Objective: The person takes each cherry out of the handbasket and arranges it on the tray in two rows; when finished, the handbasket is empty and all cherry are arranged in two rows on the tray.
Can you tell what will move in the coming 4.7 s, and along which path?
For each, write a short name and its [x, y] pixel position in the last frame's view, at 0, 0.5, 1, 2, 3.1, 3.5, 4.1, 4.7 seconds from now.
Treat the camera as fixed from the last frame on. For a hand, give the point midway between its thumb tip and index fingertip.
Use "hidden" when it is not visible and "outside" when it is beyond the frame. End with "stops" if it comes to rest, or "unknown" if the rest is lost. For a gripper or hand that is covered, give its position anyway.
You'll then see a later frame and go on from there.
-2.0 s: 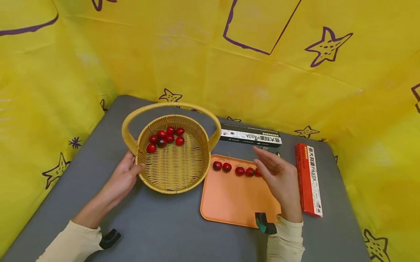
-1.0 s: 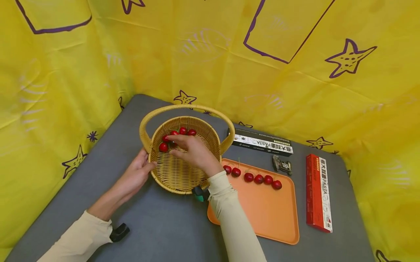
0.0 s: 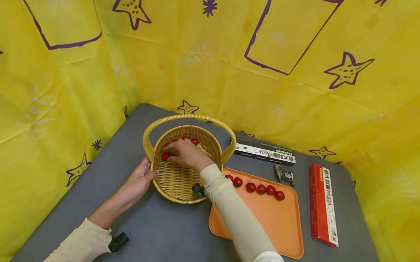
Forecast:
red cherry: [165, 156] [163, 165] [170, 156] [294, 190] [291, 196] stops
dark red cherry: [200, 160] [200, 160] [200, 160] [200, 160] [200, 160] [200, 160] [200, 160] [191, 162]
right hand: [161, 156] [160, 165] [166, 159] [292, 190] [288, 195] [290, 187] [214, 165] [185, 164]

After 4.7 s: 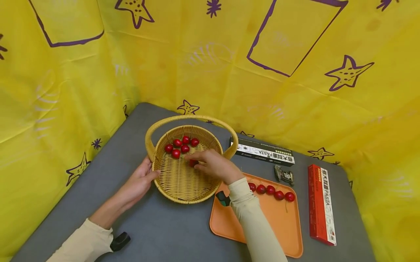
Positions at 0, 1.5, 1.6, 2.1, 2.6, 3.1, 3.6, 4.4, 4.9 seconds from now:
dark red cherry: [194, 162] [228, 174] [236, 179] [237, 195] [228, 202] [225, 204] stops
right hand: [186, 164] [228, 177] [235, 181] [236, 197] [226, 204] [223, 205] [223, 204] [203, 160] [170, 145]

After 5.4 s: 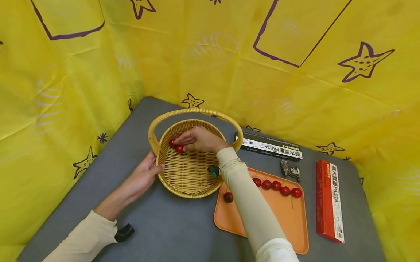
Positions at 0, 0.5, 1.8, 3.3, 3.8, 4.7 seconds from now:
red cherry: [180, 149] [180, 149] [176, 154] [252, 185] [243, 193] [242, 194]
right hand: [175, 148] [177, 148] [172, 156] [252, 188] [242, 195] [241, 195]

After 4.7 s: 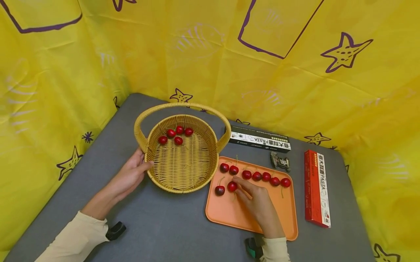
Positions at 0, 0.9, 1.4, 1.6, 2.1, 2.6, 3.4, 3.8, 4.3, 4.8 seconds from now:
red cherry: [163, 140] [163, 140] [163, 140] [163, 140] [162, 140] [160, 143] [168, 141] [218, 155] [247, 186] [247, 190]
right hand: [232, 187] [224, 173] [170, 139] [164, 140] [157, 139] [156, 143] [164, 141] [217, 157] [246, 186] [245, 192]

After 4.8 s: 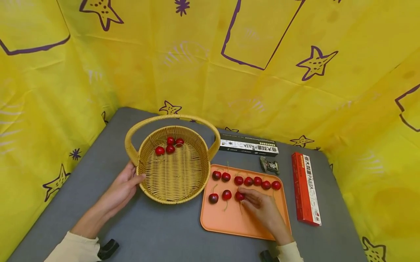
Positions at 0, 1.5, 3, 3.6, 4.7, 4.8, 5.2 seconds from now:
red cherry: [160, 151] [160, 151] [158, 154] [156, 152] [248, 179] [253, 183] [256, 192]
right hand: [238, 197] [218, 169] [153, 152] [152, 153] [247, 178] [253, 183] [255, 192]

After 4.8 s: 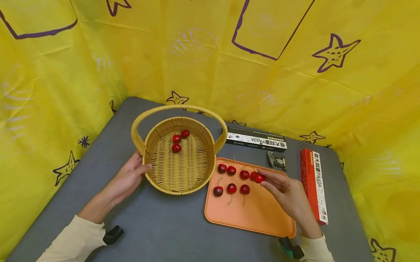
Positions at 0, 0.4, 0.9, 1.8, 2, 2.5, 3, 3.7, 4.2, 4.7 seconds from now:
red cherry: [259, 178] [261, 187] [255, 191] stops
red cherry: [176, 148] [176, 148] [176, 148] [176, 148] [176, 148] [176, 148] [174, 147] [169, 143] [199, 154] [261, 179]
right hand: [259, 178] [261, 188] [255, 191] [252, 160] [218, 153] [168, 140] [168, 145] [166, 146] [195, 155] [259, 180]

